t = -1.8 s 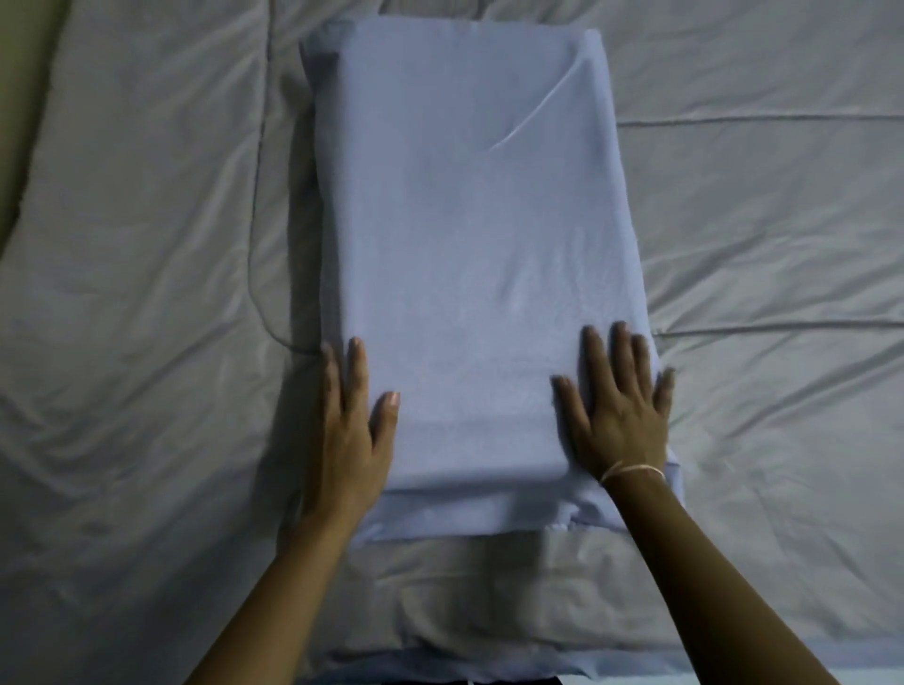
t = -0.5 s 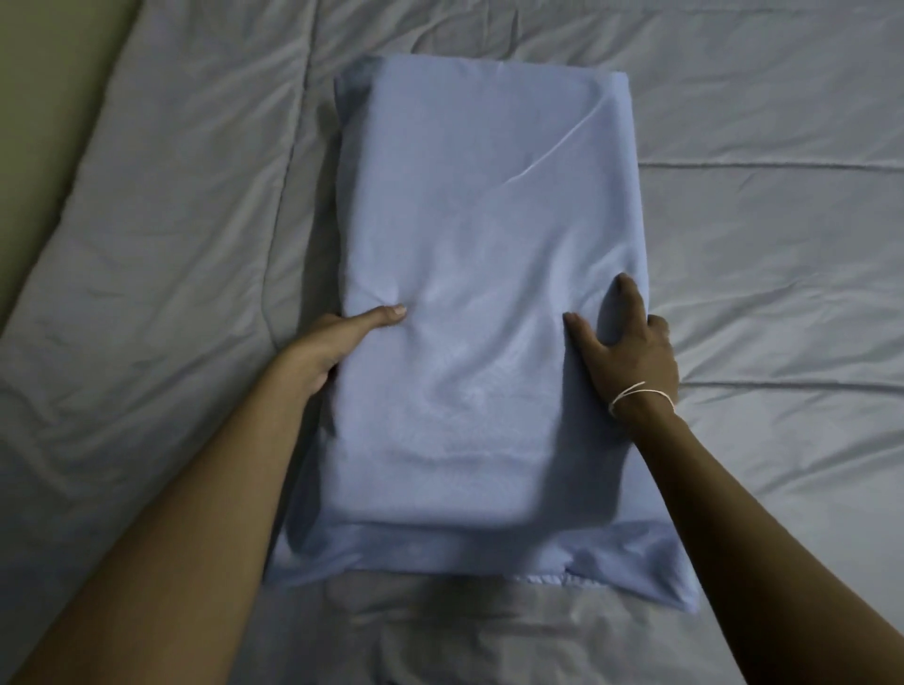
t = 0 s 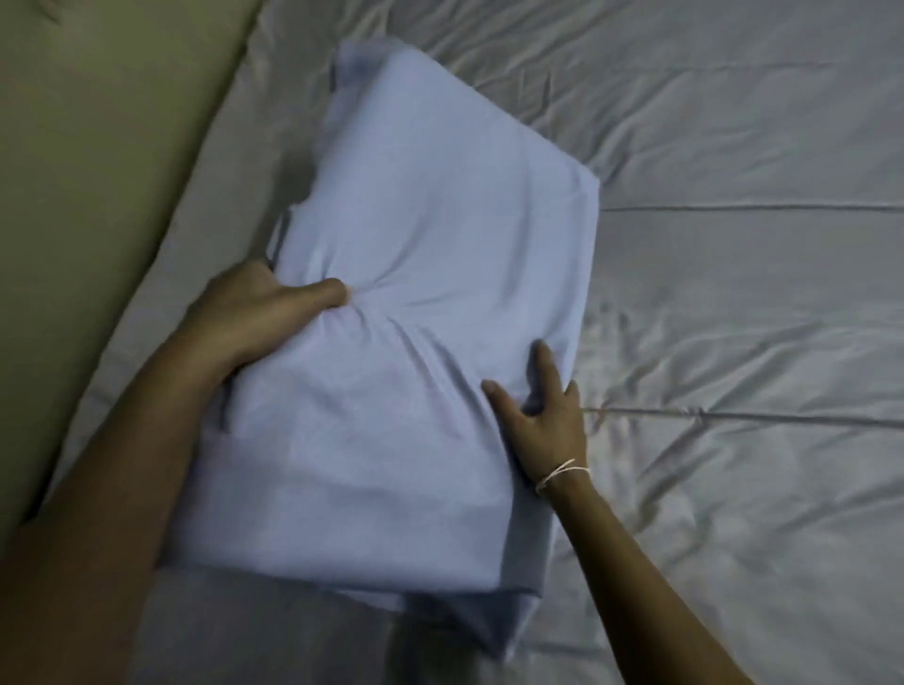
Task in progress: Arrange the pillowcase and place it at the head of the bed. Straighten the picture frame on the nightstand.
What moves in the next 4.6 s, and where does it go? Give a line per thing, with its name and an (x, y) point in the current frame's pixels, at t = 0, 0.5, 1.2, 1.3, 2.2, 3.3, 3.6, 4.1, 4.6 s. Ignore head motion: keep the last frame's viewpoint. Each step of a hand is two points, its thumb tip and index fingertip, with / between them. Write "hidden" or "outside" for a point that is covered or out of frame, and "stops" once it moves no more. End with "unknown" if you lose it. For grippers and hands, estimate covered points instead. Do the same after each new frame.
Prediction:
pillow in lavender pillowcase: (417, 332) (378, 348) (9, 330) (7, 333) (2, 323) (36, 340) stops
left hand: (350, 279)/(292, 271) (300, 339)/(250, 277) outside outside outside outside outside outside outside
right hand: (487, 385)/(541, 339) (410, 405)/(488, 361) (2, 395)/(107, 349) (15, 401)/(94, 351) (62, 564)/(126, 488) (11, 545)/(61, 478) outside/(8, 439) outside outside

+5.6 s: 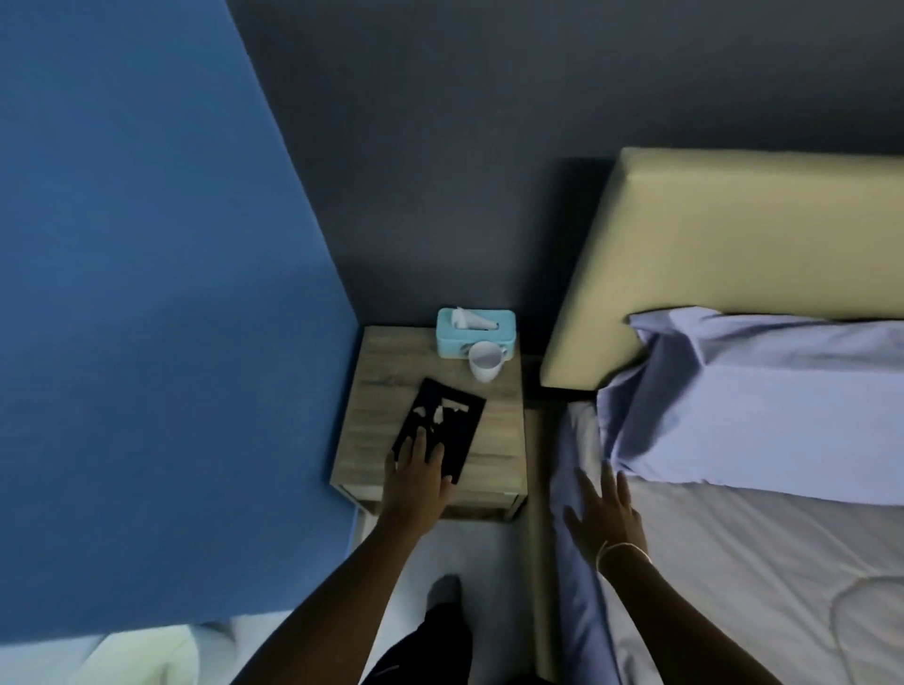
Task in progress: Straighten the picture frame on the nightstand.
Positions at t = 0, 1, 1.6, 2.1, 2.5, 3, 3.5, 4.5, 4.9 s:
black-backed picture frame: (439, 429) (439, 429) (438, 419) (438, 420) (433, 435) (431, 431) (436, 410) (436, 374) (434, 378)
left hand: (447, 473)/(439, 438) (421, 449)/(404, 425) (440, 462)/(418, 428) (417, 463)/(425, 430) (404, 486)/(419, 451) (419, 446)/(427, 422) (427, 414)/(430, 405) (422, 379)/(416, 339) (415, 397)/(391, 364)
right hand: (564, 504)/(579, 461) (446, 448)/(455, 420) (453, 433)/(460, 421) (452, 423)/(458, 428) (423, 415)/(432, 421) (431, 410)/(432, 398) (465, 405)/(458, 397) (468, 349)/(470, 341) (477, 383)/(482, 366)

